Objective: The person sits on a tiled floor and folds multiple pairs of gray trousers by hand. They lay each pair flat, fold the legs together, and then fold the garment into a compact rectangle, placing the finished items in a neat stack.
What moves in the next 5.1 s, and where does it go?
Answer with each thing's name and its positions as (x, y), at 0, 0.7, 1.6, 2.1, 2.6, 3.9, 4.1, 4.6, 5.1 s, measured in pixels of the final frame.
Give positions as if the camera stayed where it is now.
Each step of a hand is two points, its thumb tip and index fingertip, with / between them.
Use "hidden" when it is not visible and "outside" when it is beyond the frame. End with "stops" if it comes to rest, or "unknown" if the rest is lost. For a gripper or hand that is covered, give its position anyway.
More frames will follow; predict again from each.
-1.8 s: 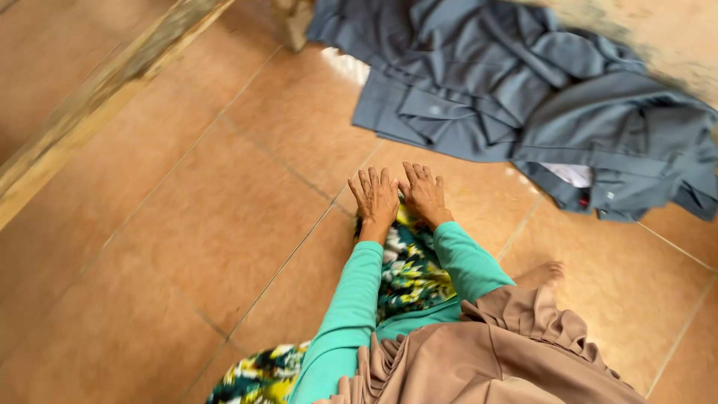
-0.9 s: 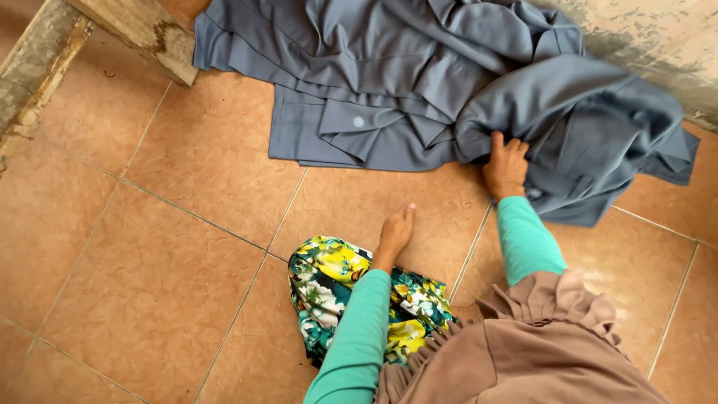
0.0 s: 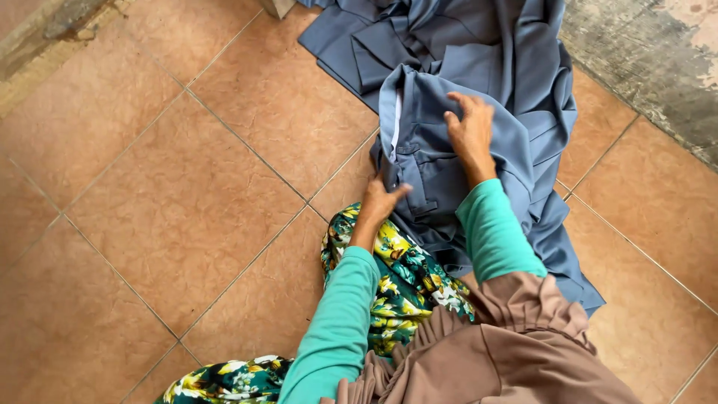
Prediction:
gray trousers: (460, 163) (348, 192) (191, 249) (237, 237) (229, 251) (207, 267) (191, 276) (175, 288) (98, 368)
left hand: (413, 187)/(392, 169) (220, 246)/(220, 250) (93, 288)/(94, 275) (141, 307)/(150, 313) (176, 300)/(176, 304) (109, 381)/outside (103, 397)/outside (143, 341)/(187, 329) outside
right hand: (447, 115)/(448, 96) (263, 139)/(250, 109) (122, 185)/(113, 175) (242, 292)/(224, 277) (229, 282)/(231, 278) (209, 322)/(190, 320) (210, 329)/(188, 328) (210, 314)/(189, 310) (248, 301)/(231, 299)

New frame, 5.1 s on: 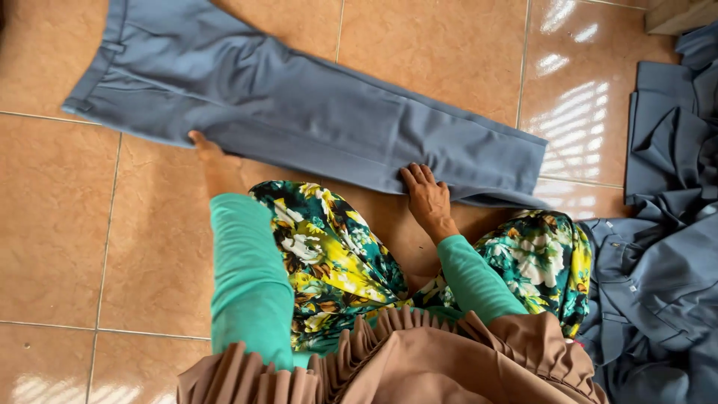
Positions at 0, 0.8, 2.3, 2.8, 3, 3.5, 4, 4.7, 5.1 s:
gray trousers: (309, 112) (294, 117) (332, 122) (338, 123) (349, 125) (448, 132) (393, 124) (374, 128) (371, 126)
left hand: (197, 115)/(216, 134) (359, 95)/(367, 88) (372, 79)/(368, 76) (396, 124)/(385, 105) (397, 145)/(384, 125) (473, 169)/(465, 144) (399, 119)/(407, 125) (411, 150)/(415, 124) (383, 130)/(370, 108)
right hand: (417, 188)/(404, 172) (506, 144)/(498, 140) (526, 144)/(539, 130) (500, 176)/(523, 179) (523, 147)/(527, 145) (652, 122)/(639, 98) (454, 109)/(462, 78) (425, 141)/(428, 124) (487, 142)/(501, 128)

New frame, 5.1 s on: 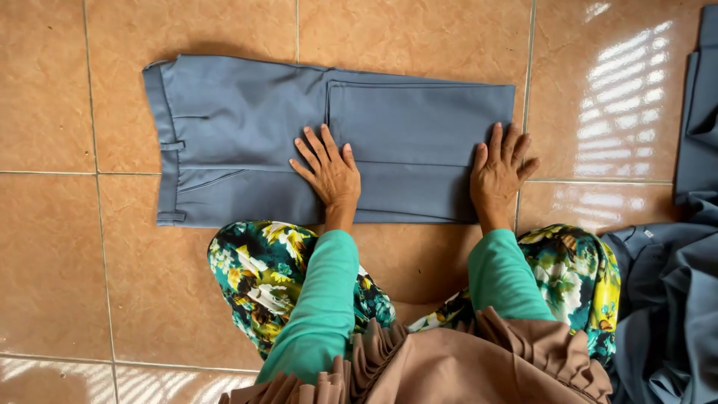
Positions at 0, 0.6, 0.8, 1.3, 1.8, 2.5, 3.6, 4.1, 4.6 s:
gray trousers: (337, 144) (339, 143) (334, 143) (336, 147) (332, 148) (435, 153) (405, 156) (407, 150) (406, 150)
left hand: (351, 146)/(331, 124) (362, 111)/(350, 86) (386, 123)/(369, 96) (375, 165)/(365, 140) (363, 190)/(345, 165) (436, 173)/(444, 162) (363, 189)/(357, 161) (387, 172)/(380, 146) (384, 174)/(380, 147)
right hand: (479, 146)/(496, 126) (464, 105)/(482, 78) (449, 108)/(468, 84) (459, 146)/(472, 123) (484, 179)/(497, 165) (438, 173)/(460, 123) (455, 181)/(455, 165) (461, 162)/(478, 141) (440, 126)/(452, 99)

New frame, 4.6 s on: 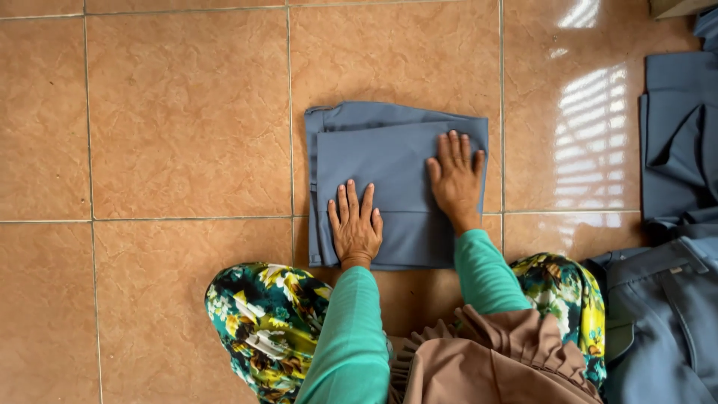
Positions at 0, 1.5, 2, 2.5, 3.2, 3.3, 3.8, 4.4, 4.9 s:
gray trousers: (395, 185) (390, 183) (386, 179) (387, 185) (395, 207) (391, 214) (351, 222) (367, 197) (368, 223)
left hand: (375, 209)/(370, 184) (373, 208)/(366, 183) (371, 205)/(364, 181) (357, 205)/(346, 184) (351, 230)/(319, 216) (352, 245)/(326, 226) (372, 227)/(342, 189) (386, 248)/(382, 241) (366, 279)/(357, 264)
right hand: (425, 162)/(435, 137) (404, 167)/(418, 140) (424, 201)/(443, 174) (442, 221)/(457, 195) (425, 277)/(444, 220) (433, 273)/(439, 221) (411, 257)/(405, 247) (416, 242)/(415, 232) (433, 162)/(440, 154)

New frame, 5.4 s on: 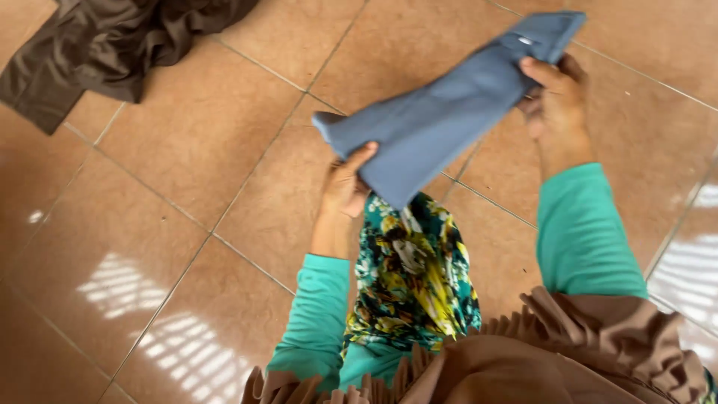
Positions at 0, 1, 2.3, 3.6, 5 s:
gray trousers: (443, 112) (301, 141) (325, 144) stops
left hand: (377, 148)/(371, 137) (339, 187)/(316, 167) (506, 181)/(489, 152) outside outside
right hand: (522, 64)/(538, 56) (384, 153)/(391, 139) (538, 199)/(564, 180) outside outside

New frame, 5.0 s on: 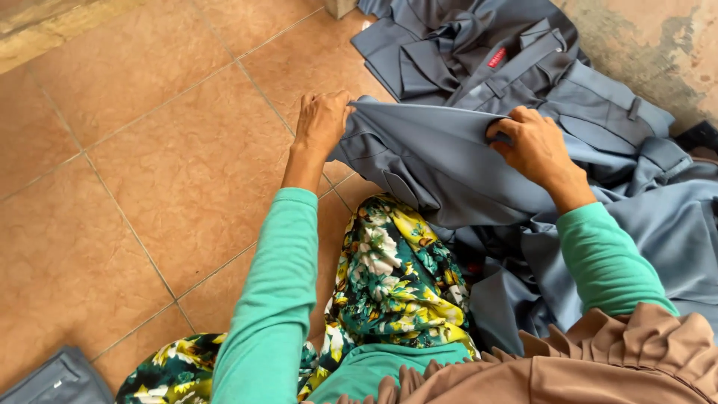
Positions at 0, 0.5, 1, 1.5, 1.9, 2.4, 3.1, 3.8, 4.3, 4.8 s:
gray trousers: (471, 168) (450, 164) (442, 171) (262, 77) (264, 175) (231, 204) (196, 223) (199, 235) (178, 233) (206, 235)
left hand: (351, 109)/(350, 107) (295, 78)/(294, 72) (248, 92)/(250, 91) (100, 121)/(97, 107) (105, 297)/(104, 304) (172, 224)/(224, 222) (57, 335)/(83, 310) (178, 268)/(208, 270) (105, 265)/(112, 258) (156, 278)/(167, 293)
right hand: (493, 146)/(497, 138) (463, 163)/(466, 158) (476, 178)/(489, 181) (403, 24)/(415, 13) (286, 204)/(291, 203) (225, 248)/(237, 244) (285, 227)/(278, 224) (249, 198)/(260, 196) (222, 145)/(234, 142) (321, 211)/(331, 209)

